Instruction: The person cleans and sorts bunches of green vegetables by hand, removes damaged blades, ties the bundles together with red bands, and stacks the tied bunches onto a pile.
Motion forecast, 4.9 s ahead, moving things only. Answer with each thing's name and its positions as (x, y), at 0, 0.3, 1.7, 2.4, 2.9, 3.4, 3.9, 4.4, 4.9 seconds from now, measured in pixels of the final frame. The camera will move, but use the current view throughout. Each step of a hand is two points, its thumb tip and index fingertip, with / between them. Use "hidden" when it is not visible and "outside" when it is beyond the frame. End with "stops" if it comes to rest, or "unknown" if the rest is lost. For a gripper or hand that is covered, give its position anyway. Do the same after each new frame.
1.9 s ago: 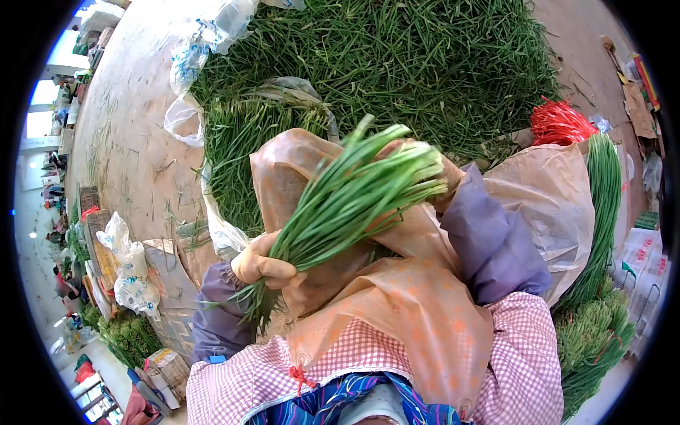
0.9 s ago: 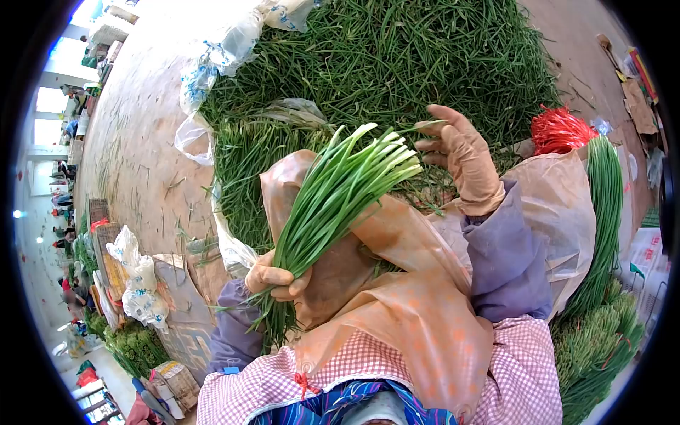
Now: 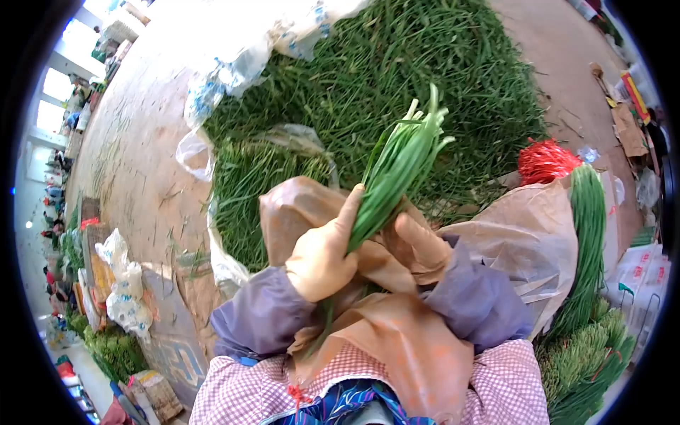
small bunch of green chives: (391, 183) (470, 177) (488, 198) (470, 200) (459, 202) (453, 205) (448, 216) (440, 216) (438, 212)
left hand: (349, 247)/(355, 190) (429, 259)/(436, 198) (463, 174)/(456, 148) (403, 80)/(405, 81) (443, 116)/(446, 122) (414, 92)/(416, 86) (431, 145)/(435, 142) (428, 162)/(433, 157) (422, 156)/(428, 143)
right hand: (408, 219)/(370, 185) (443, 186)/(442, 168) (469, 234)/(453, 209) (452, 247)/(439, 226) (438, 246)/(431, 225) (435, 251)/(429, 225) (433, 261)/(422, 240) (429, 263)/(418, 237) (425, 251)/(419, 240)

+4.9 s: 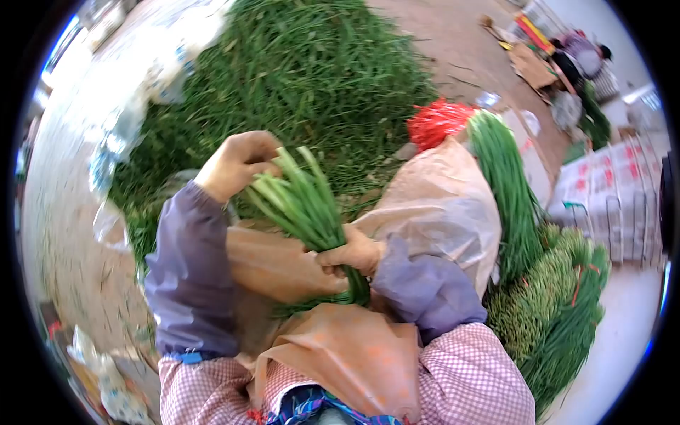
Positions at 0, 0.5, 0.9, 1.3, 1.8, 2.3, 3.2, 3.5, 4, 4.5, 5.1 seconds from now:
small bunch of green chives: (316, 218) (523, 184) (536, 145) hidden hidden hidden hidden hidden hidden hidden hidden
thick bundle of green chives: (512, 193) (512, 193) (512, 193) (506, 182) (507, 173) (498, 176) (517, 145) (517, 145) (517, 145) (517, 145) (515, 159)
red tying band: hidden hidden hidden (528, 144) (528, 144) (528, 144) (460, 157) (461, 156) (476, 157) (460, 178) (469, 156)
left hand: (277, 171)/(280, 157) (178, 119)/(177, 114) (287, 194)/(288, 182) (367, 171)/(367, 155) (496, 143)/(478, 147) (479, 147)/(467, 145) (442, 201)/(444, 199) (441, 200)/(440, 202) (468, 168)/(472, 161) (466, 171)/(468, 167) (474, 158)/(476, 155)
right hand: (315, 260)/(308, 251) (502, 225)/(490, 190) (531, 157)/(543, 150) (520, 155)/(527, 153) (511, 155)/(516, 149) (506, 157)/(512, 151) (469, 163)/(463, 154) (465, 161)/(464, 158) (477, 163)/(475, 158) (514, 142)/(517, 148) (515, 150)/(518, 148)

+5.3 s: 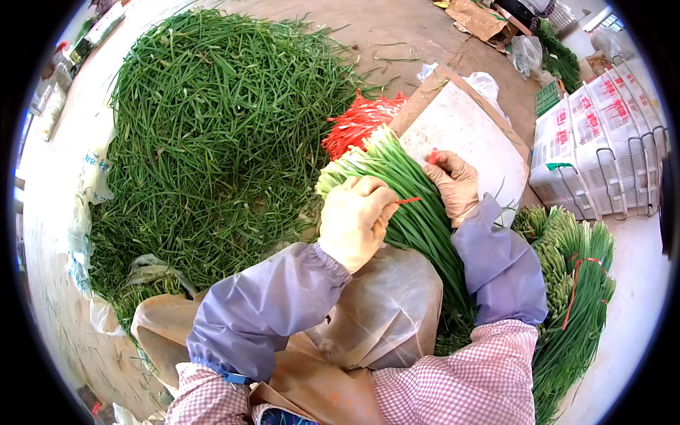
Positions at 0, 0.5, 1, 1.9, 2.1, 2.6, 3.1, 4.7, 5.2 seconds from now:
thick bundle of green chives: (416, 212) (410, 219) (417, 224) (402, 222) (413, 219) (439, 167) (451, 188) (423, 166) (421, 190)
red tying band: (407, 201) (423, 190) (419, 171) (405, 194) (408, 186) (414, 186) (419, 186) hidden hidden
left hand: (394, 206)/(391, 201) (404, 201)/(403, 197) (402, 187)/(397, 185) (380, 205)/(409, 151) (378, 204)/(414, 161) (396, 167)/(395, 137) (423, 212)/(408, 166) (427, 170)/(427, 146) (398, 164)/(397, 143)
right hand: (425, 167)/(429, 156) (421, 169)/(420, 159) (418, 174)/(416, 165) (422, 181)/(421, 173) (426, 158)/(430, 158) (428, 232)/(420, 245) (401, 223)/(399, 219) (407, 214)/(400, 214) (415, 248)/(411, 238)

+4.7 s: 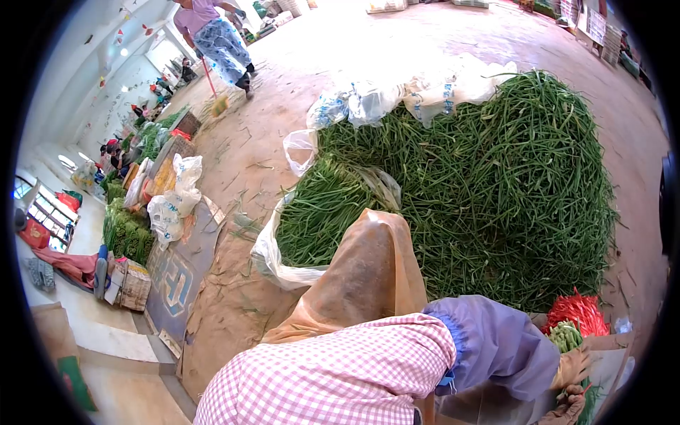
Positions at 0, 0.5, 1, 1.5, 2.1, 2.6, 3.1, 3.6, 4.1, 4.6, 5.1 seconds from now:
thick bundle of green chives: (579, 377) (565, 391) (563, 406) hidden hidden hidden hidden hidden hidden hidden hidden
red tying band: hidden hidden hidden (617, 328) (634, 291) hidden hidden hidden hidden hidden hidden
left hand: (575, 381)/(588, 370) (577, 362)/(589, 352) (539, 338)/(561, 317) (598, 381)/(636, 301) unknown
right hand: (568, 388)/(562, 385) (527, 409)/(532, 402) (551, 393)/(589, 367) unknown

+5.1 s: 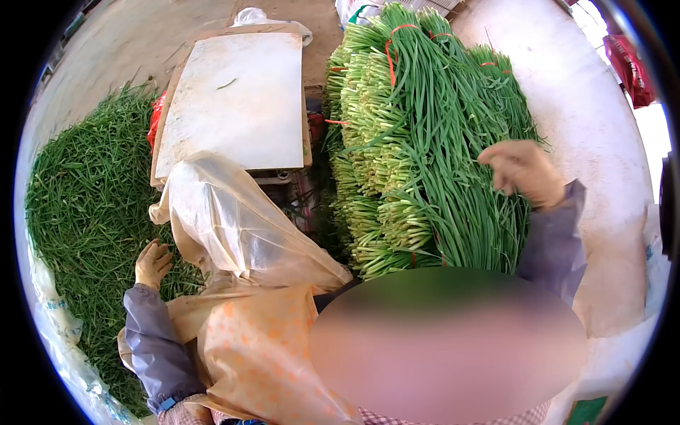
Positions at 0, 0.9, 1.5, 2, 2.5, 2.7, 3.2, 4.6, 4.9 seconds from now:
bunch of untrimmed chives: hidden hidden hidden hidden hidden (168, 374) (168, 374) (158, 362) (170, 355)
left hand: (151, 244)/(156, 240) (152, 250)/(155, 246) (153, 247)/(156, 242) (123, 280)/(121, 260) (163, 369)/(160, 360) (192, 375)/(193, 371) (175, 352)/(157, 362) (169, 358)/(164, 361) (161, 368)/(155, 362)
right hand: (494, 162)/(485, 161) (467, 112)/(469, 123) (424, 163)/(429, 164) (204, 163)/(213, 165) (120, 358)/(121, 358) (180, 379)/(183, 377) (204, 355)/(202, 350) (154, 360)/(152, 354) (162, 346)/(165, 347)

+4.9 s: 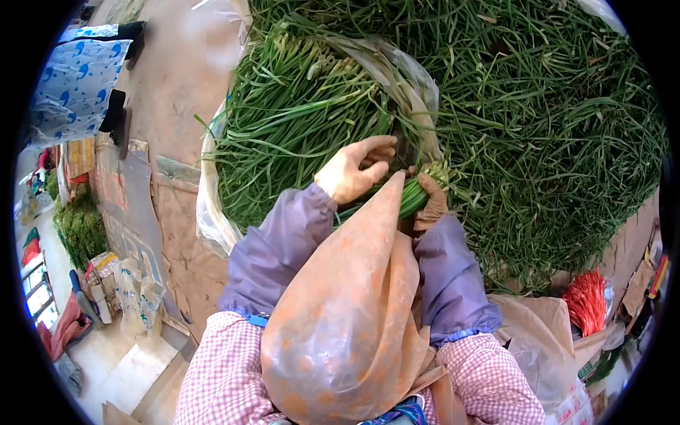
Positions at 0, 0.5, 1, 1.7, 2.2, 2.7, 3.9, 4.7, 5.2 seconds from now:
bunch of untrimmed chives: (404, 199) (560, 221) (581, 393) (559, 422) outside hidden (430, 419) (411, 413) (411, 412)
left hand: (389, 171)/(398, 148) (388, 180)/(396, 168) unknown
right hand: (419, 177)/(411, 169) (636, 247)/(634, 232) unknown

